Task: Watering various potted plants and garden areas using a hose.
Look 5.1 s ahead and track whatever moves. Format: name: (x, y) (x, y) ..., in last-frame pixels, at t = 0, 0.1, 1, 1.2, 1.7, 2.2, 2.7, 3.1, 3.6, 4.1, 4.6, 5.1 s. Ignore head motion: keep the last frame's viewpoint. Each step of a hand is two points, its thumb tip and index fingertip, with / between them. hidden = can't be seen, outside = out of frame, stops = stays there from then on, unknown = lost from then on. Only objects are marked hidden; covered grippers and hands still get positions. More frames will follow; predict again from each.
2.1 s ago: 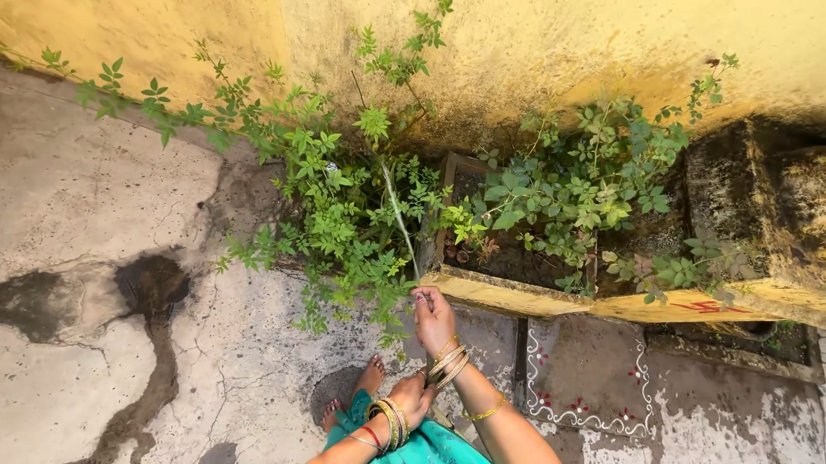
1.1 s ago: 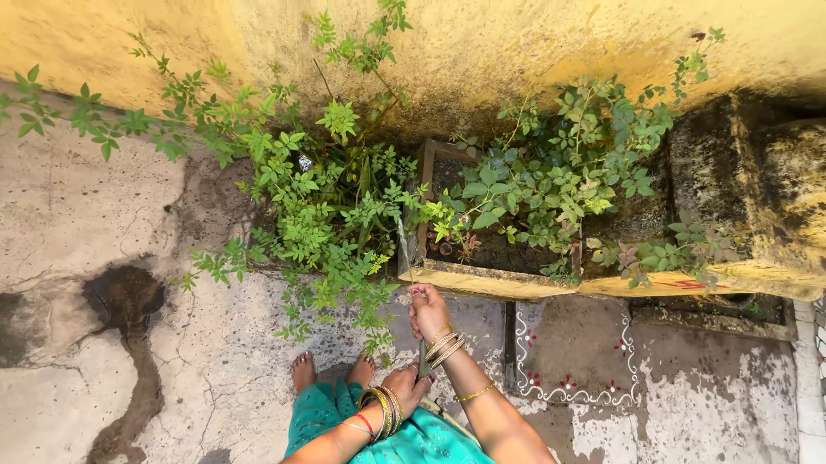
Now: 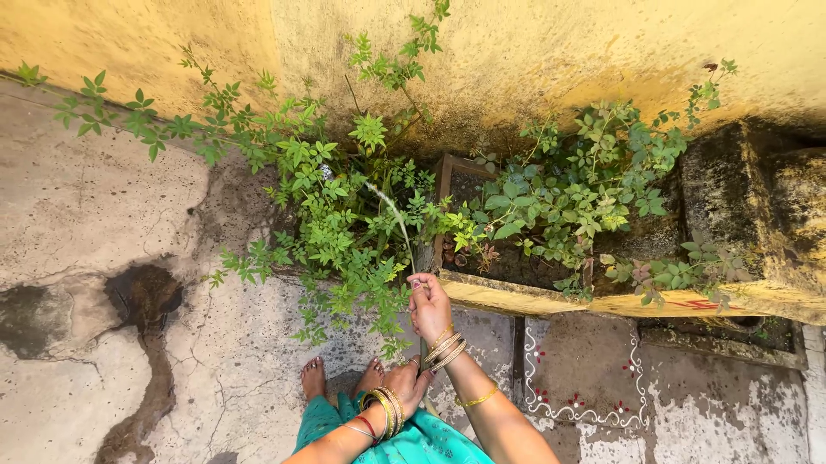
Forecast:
grey-green garden hose: (423, 354) (423, 353) (417, 354) (416, 357) (422, 358) (430, 367) (431, 368) (441, 383) (429, 397) (431, 362) (439, 285) (421, 276)
left hand: (431, 373)/(418, 367) (428, 372)/(416, 366) (427, 373)/(414, 376) (426, 376)/(416, 380) (430, 380)/(419, 380) (437, 389)/(425, 387) (437, 387)/(428, 384) (422, 386)/(422, 369) (405, 291)/(411, 285) (378, 252)/(378, 237) (409, 242)/(431, 250) (405, 246)/(421, 250)
right hand: (413, 286)/(408, 282) (416, 283)/(411, 279) (396, 290)/(391, 289) (396, 296)/(391, 294) (402, 299)/(398, 298) (426, 303)/(424, 303) (428, 302)/(425, 299) (431, 320)/(426, 316) (433, 359)/(426, 353) (411, 295)/(404, 291) (425, 216)/(419, 213) (391, 194)/(386, 193)

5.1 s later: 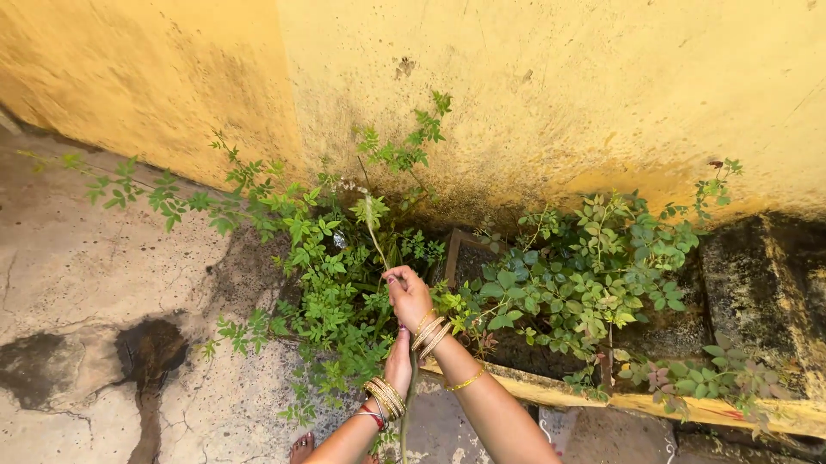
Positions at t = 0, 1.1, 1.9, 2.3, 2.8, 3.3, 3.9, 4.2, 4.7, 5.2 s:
grey-green garden hose: (414, 365) (404, 400) (392, 412) (392, 421) (384, 431) (373, 443) (392, 405) (416, 415) (429, 440) (423, 421)
left hand: (401, 330)/(420, 334) (391, 387)/(410, 397) (380, 396)/(399, 413) (380, 410)/(401, 429) (376, 417)/(397, 435) (349, 429)/(364, 432) (379, 403)/(400, 416) (402, 401)/(415, 409) (419, 428)/(428, 441) (415, 438)/(425, 429)
right hand: (389, 279)/(385, 278) (366, 347)/(364, 348) (362, 349)/(359, 347) (357, 373)/(354, 373) (341, 381)/(338, 381) (313, 396)/(308, 395) (384, 354)/(380, 351) (417, 353)/(414, 350) (427, 378)/(422, 374) (425, 350)/(418, 343)

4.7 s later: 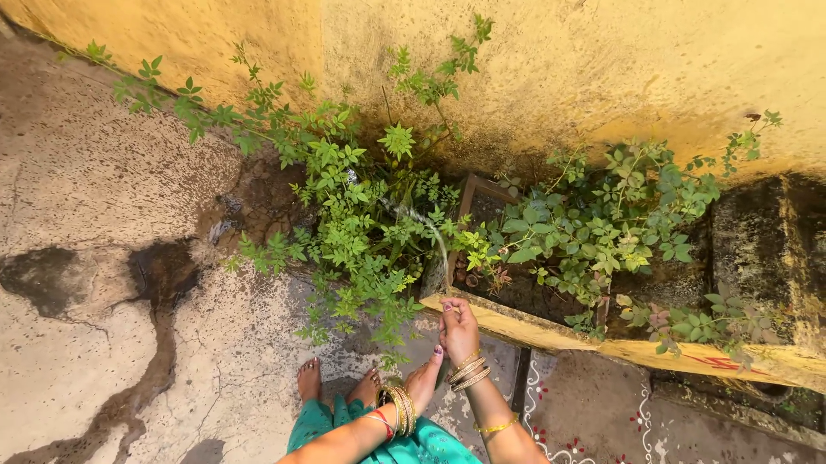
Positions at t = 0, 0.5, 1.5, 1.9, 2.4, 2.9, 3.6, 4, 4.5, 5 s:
grey-green garden hose: (445, 363) (444, 344) (471, 294) (454, 296) (455, 312) (432, 324) (432, 350) (457, 391) (453, 420) outside
left hand: (437, 351)/(441, 365) (433, 360)/(441, 353) (463, 319)/(469, 319) (447, 316)/(452, 321) (447, 335)/(452, 343) (432, 340)/(440, 349) (438, 363)/(443, 375) (460, 416)/(456, 412) (456, 440)/(451, 434) outside
right hand: (447, 306)/(443, 303) (454, 275)/(447, 269) (476, 211)/(470, 208) (448, 213)/(442, 209) (445, 235)/(439, 232) (399, 248)/(392, 246) (389, 295)/(385, 297) (424, 327)/(419, 326) (418, 349)/(415, 349) (422, 406)/(419, 401)

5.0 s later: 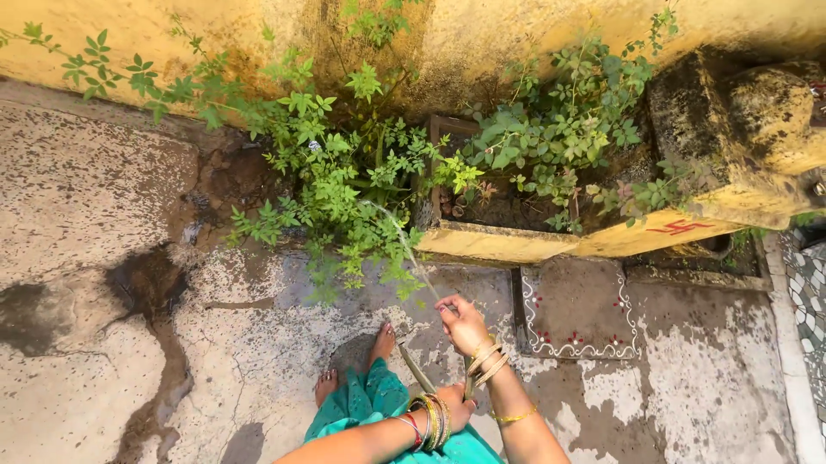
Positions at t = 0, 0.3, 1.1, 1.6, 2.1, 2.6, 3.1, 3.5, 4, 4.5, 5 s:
grey-green garden hose: (469, 380) (458, 432) outside (350, 421) (306, 359) (293, 283) (255, 258) (242, 248) (251, 250) (302, 257) (346, 272)
left hand: (475, 401)/(467, 393) (465, 457)/(453, 449) outside (353, 445)/(349, 450) (305, 377)/(304, 388) (294, 297)/(297, 304) (243, 269)/(254, 287) (229, 258)/(241, 272) (239, 257)/(250, 274) (285, 260)/(292, 282) (333, 286)/(331, 303)
right hand: (441, 309)/(437, 307) (435, 357)/(430, 355) (415, 400)/(410, 394) (361, 338)/(359, 334) (318, 278)/(317, 276) (315, 217)/(315, 218) (279, 210)/(280, 210) (270, 202)/(271, 204) (277, 205)/(279, 207) (333, 218)/(335, 214) (365, 225)/(364, 223)

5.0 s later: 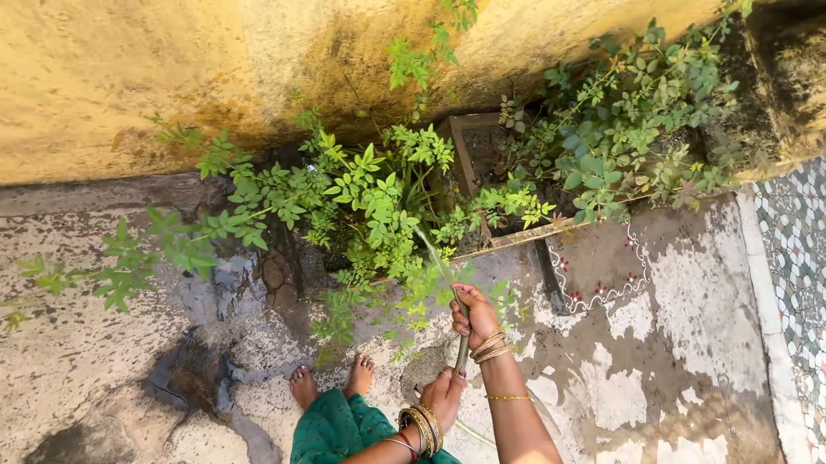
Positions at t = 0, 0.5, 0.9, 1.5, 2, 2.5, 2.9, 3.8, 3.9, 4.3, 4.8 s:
grey-green garden hose: (463, 351) (478, 355) (481, 357) (486, 356) (486, 349) (480, 338) (468, 329) (453, 317) (453, 314) (452, 307) (453, 326)
left hand: (461, 372)/(460, 385) (480, 373)/(474, 386) (483, 376)/(478, 388) (488, 372)/(485, 388) (489, 365)/(487, 381) (481, 355)/(479, 371) (468, 345)/(470, 362) (457, 331)/(461, 346) (457, 329)/(461, 344) (456, 321)/(460, 336) (459, 339)/(463, 356)
right hand: (461, 291)/(456, 287) (475, 294)/(470, 290) (473, 299)/(467, 295) (475, 299)/(469, 294) (485, 290)/(482, 286) (480, 279)/(477, 274) (465, 270)/(462, 266) (437, 254)/(432, 252) (440, 250)/(435, 249) (442, 239)/(438, 237) (439, 266)/(435, 265)

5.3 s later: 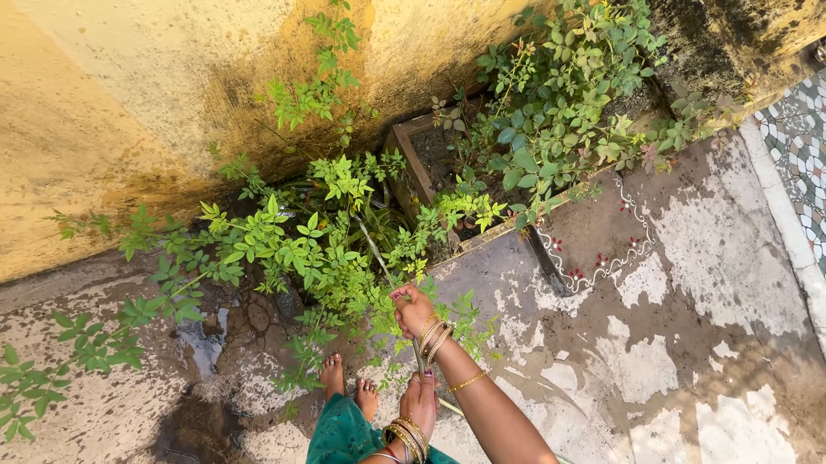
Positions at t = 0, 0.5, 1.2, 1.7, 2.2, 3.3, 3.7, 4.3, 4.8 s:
grey-green garden hose: (418, 356) (424, 368) (433, 377) (427, 375) (418, 387) (419, 415) (413, 413) stops
left hand: (426, 369)/(435, 386) (431, 382)/(439, 399) (439, 394)/(446, 410) (437, 389)/(445, 404) (429, 401)/(434, 414) (424, 433)/(436, 437) (418, 434)/(432, 438) stops
right hand: (395, 298)/(391, 296) (405, 310)/(401, 308) (415, 321)/(411, 319) (403, 320)/(400, 317) (386, 332)/(382, 329) (388, 353)/(386, 350) stops

